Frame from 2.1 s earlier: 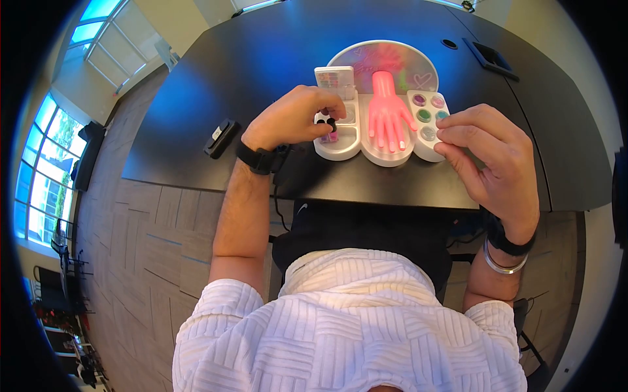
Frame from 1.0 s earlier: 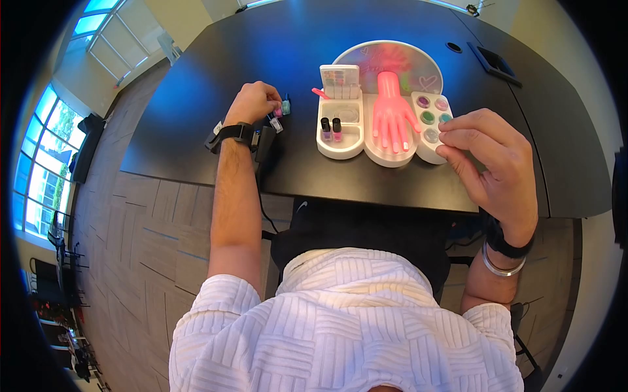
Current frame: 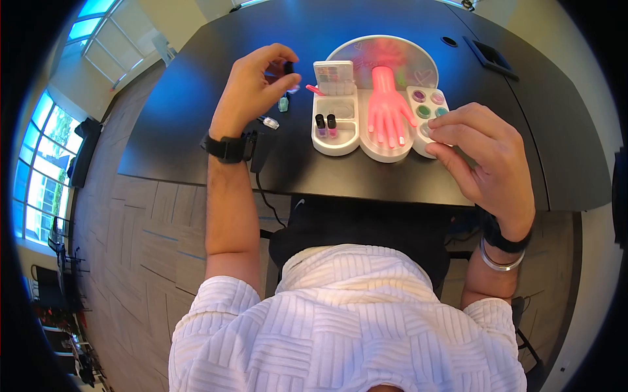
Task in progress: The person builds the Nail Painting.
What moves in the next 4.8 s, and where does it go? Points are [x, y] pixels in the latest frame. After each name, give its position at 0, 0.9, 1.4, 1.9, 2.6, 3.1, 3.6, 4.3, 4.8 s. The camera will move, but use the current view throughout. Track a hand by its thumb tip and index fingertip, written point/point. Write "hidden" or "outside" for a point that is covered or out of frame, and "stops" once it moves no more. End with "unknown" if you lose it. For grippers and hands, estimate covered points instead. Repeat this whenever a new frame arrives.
bright pink nail polish bottle: [290, 76] [341, 122] stops
teal nail polish bottle: [284, 102] [284, 102] [284, 102] [291, 103] [311, 73] [345, 107] [352, 123] stops
left hand: [294, 76]/[291, 61] [343, 125]/[339, 112] [296, 83]/[286, 75] [291, 107]/[284, 97] [307, 77]/[324, 55] [332, 103]/[348, 94] [344, 121]/[359, 113] stops

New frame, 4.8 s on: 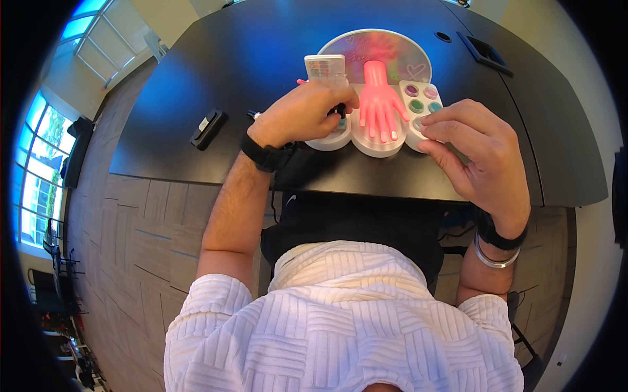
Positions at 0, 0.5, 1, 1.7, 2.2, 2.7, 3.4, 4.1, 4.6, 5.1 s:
silver nail polish bottle: [254, 115] [254, 115] [254, 115] [258, 117] [266, 104] [316, 123] [321, 125] stops
left hand: [336, 113]/[353, 103] [332, 115]/[346, 105] [265, 89]/[270, 74] [242, 112]/[257, 104] [254, 104]/[266, 92] [310, 118]/[322, 111] [308, 119]/[325, 115] [308, 82]/[305, 75] [320, 115]/[317, 106] [348, 233]/[349, 227]

